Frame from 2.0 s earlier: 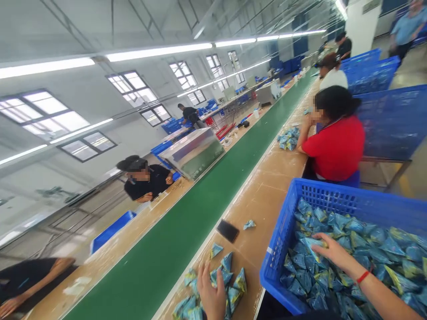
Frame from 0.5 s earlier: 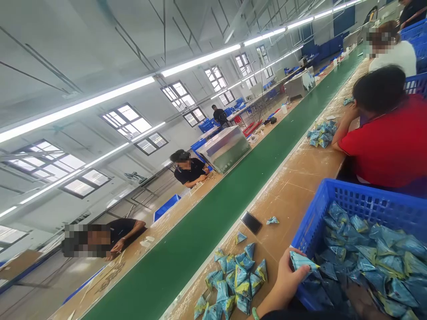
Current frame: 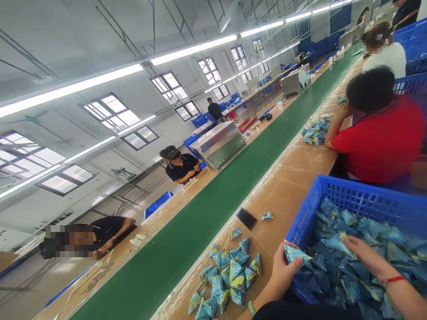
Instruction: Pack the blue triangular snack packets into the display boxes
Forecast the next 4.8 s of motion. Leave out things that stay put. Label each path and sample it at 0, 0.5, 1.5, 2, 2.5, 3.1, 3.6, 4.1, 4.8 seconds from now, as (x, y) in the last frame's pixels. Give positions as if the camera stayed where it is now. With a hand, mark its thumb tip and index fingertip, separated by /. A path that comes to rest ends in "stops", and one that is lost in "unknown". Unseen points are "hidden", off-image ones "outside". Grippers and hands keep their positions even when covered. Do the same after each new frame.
blue triangular snack packet: (296, 255) (289, 255) (295, 277) (281, 273) (257, 282) hidden hidden hidden hidden
blue triangular snack packet: (337, 244) (329, 219) (323, 212) (290, 245) (257, 277) hidden hidden hidden hidden
left hand: (302, 259)/(297, 251) (294, 257)/(289, 248) (294, 266)/(299, 264) (275, 259)/(284, 259) (250, 265)/(271, 259) (214, 265)/(207, 262) (236, 255)/(235, 253) (281, 242)/(281, 239) (294, 246)/(288, 227)
right hand: (338, 240)/(342, 249) (328, 225)/(327, 214) (340, 219)/(335, 224) unknown

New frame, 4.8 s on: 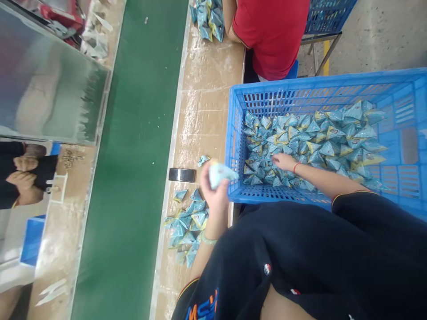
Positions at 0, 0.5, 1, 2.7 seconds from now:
blue triangular snack packet: (220, 174) (226, 188) (228, 185) hidden
left hand: (231, 181)/(220, 167) (229, 194)/(217, 176) (232, 191)/(224, 176) (196, 194)/(196, 193)
right hand: (269, 160)/(272, 162) (264, 167)/(267, 165) (277, 131)/(286, 133) (263, 137)/(270, 147)

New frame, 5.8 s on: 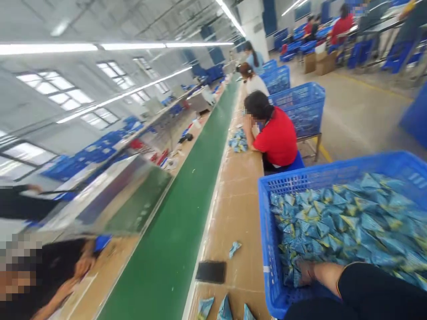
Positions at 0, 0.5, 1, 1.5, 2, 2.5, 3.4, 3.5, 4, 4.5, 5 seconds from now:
blue triangular snack packet: hidden hidden (292, 227) (290, 258) (263, 312) outside outside outside hidden hidden hidden
blue triangular snack packet: hidden hidden hidden hidden hidden hidden (279, 285) (283, 305) hidden hidden hidden

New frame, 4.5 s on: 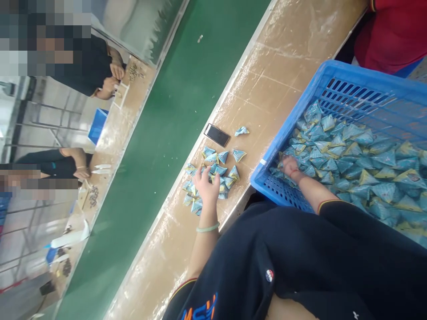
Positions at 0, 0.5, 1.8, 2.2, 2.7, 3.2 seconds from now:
blue triangular snack packet: hidden (327, 164) (218, 179) (216, 179) (220, 172) (200, 176)
blue triangular snack packet: hidden hidden hidden (290, 156) (305, 140) hidden
left hand: (216, 173)/(210, 167) (245, 178)/(246, 173) (218, 186)/(207, 179) (215, 186)/(202, 175) (218, 178)/(208, 169) (205, 176)/(198, 172)
right hand: (275, 160)/(279, 156) (315, 175)/(329, 145) (279, 166)/(282, 165) (297, 151)/(297, 156) (309, 148)/(304, 156) (241, 162)/(241, 151)

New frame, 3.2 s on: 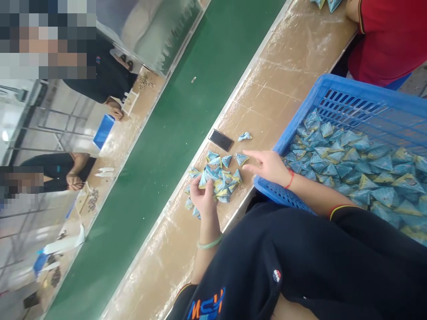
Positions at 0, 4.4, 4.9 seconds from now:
left hand: (209, 179)/(202, 174) (210, 178)/(197, 170) (217, 190)/(215, 185)
right hand: (245, 164)/(246, 154) (296, 155)/(298, 160) (277, 169)/(280, 158)

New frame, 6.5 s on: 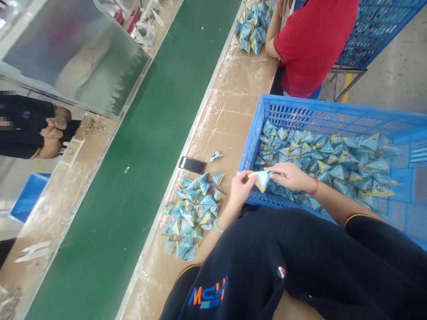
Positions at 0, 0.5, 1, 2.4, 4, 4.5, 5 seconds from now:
blue triangular snack packet: (262, 180) (260, 185) (242, 172) (259, 191) hidden hidden hidden
blue triangular snack packet: hidden hidden hidden hidden hidden (264, 166) (244, 183)
left hand: (258, 175)/(256, 176) (256, 175)/(253, 182) (242, 178)/(236, 166) (251, 183)/(257, 179) (204, 213)/(204, 211) (242, 186)/(242, 181) (247, 185)/(245, 178)
right hand: (268, 177)/(266, 176) (268, 184)/(275, 188) (266, 186)/(268, 189) (255, 175)/(262, 172) (263, 175)/(266, 173) (266, 164)/(275, 167) (255, 164)/(258, 167)

